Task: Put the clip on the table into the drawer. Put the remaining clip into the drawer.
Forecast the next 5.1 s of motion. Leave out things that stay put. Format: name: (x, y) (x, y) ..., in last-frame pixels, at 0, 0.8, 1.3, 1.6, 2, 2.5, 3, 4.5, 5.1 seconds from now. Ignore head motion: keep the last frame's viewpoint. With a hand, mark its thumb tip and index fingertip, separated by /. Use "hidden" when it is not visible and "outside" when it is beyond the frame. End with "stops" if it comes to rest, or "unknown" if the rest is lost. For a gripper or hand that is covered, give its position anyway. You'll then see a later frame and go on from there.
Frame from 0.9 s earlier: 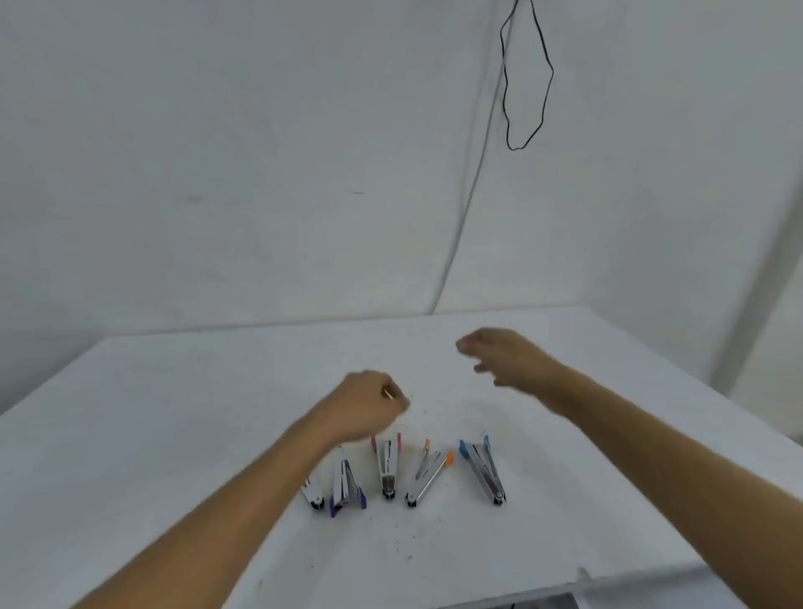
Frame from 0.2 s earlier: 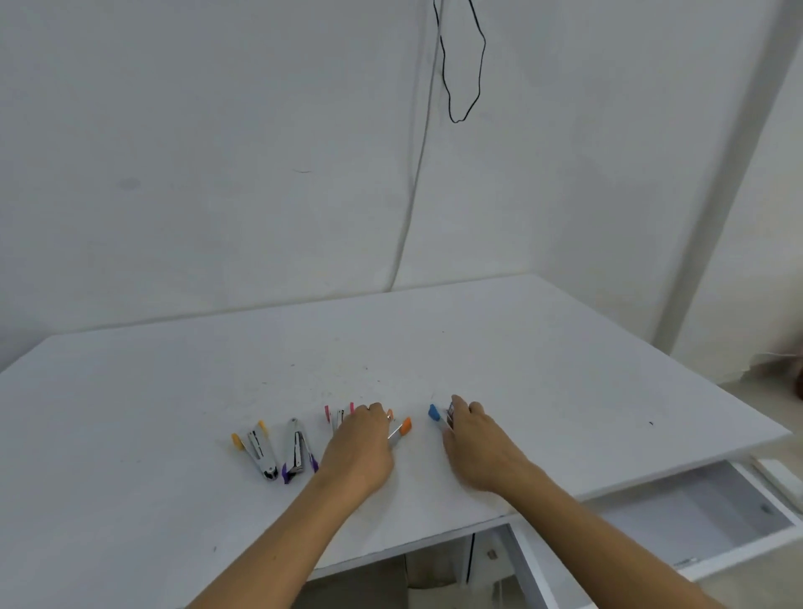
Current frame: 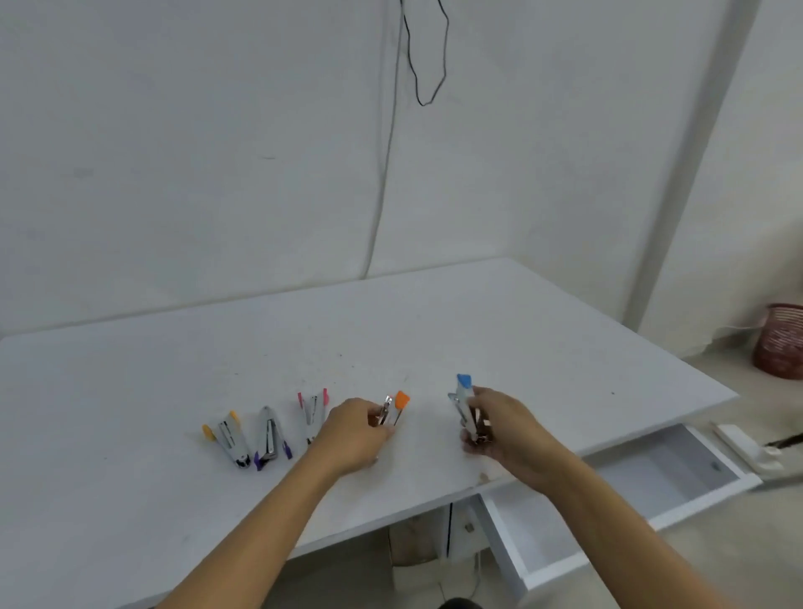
blue-tipped stapler: (467, 408) (562, 479) (582, 502) (583, 499) stops
orange-tipped stapler: (390, 411) (537, 486) (554, 527) stops
pink-tipped stapler: (314, 414) (314, 414) (314, 414) (314, 414) (314, 414) (361, 412) (593, 447) (642, 489) (655, 469)
purple-tipped stapler: (270, 438) (270, 438) (270, 438) (270, 438) (270, 438) (301, 426) (455, 463) (616, 513) (626, 501)
left hand: (387, 425)/(393, 433) (556, 515)/(548, 494) (547, 531)/(556, 508) (395, 470)/(412, 451) (273, 466)/(274, 443) (291, 435)/(285, 426) (461, 456)/(464, 468) (617, 496)/(633, 480) (302, 457)/(314, 437)
right hand: (471, 401)/(456, 399) (594, 498)/(588, 476) (591, 477)/(572, 474) (452, 441)/(439, 443) (307, 421)/(328, 379) (395, 438)/(343, 392) (595, 441)/(563, 436) (690, 456)/(662, 449) (436, 429)/(417, 426)

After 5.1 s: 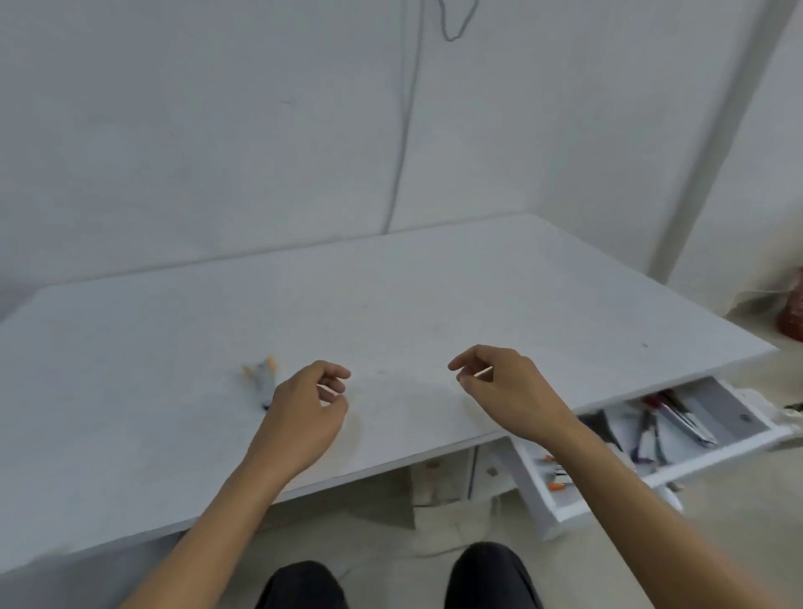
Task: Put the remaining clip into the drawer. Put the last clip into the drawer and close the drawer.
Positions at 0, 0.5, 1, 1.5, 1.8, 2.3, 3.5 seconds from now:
yellow-tipped stapler: (262, 380) (301, 368) (424, 376) (601, 458) (580, 423) (603, 424) hidden
white desk drawer: (652, 446) (652, 446) (652, 446) (652, 446) (652, 446) (652, 446) (560, 439)
left hand: (339, 395)/(350, 377) (297, 381)/(283, 362) (415, 391)/(419, 382) (591, 461)/(575, 458) (575, 446)/(576, 447) (616, 427)/(635, 417) (559, 384)/(545, 366)
right hand: (469, 371)/(449, 368) (387, 395)/(370, 381) (476, 400)/(460, 385) (669, 433)/(641, 408) (676, 440)/(647, 418) (678, 462)/(665, 449) (573, 391)/(570, 381)

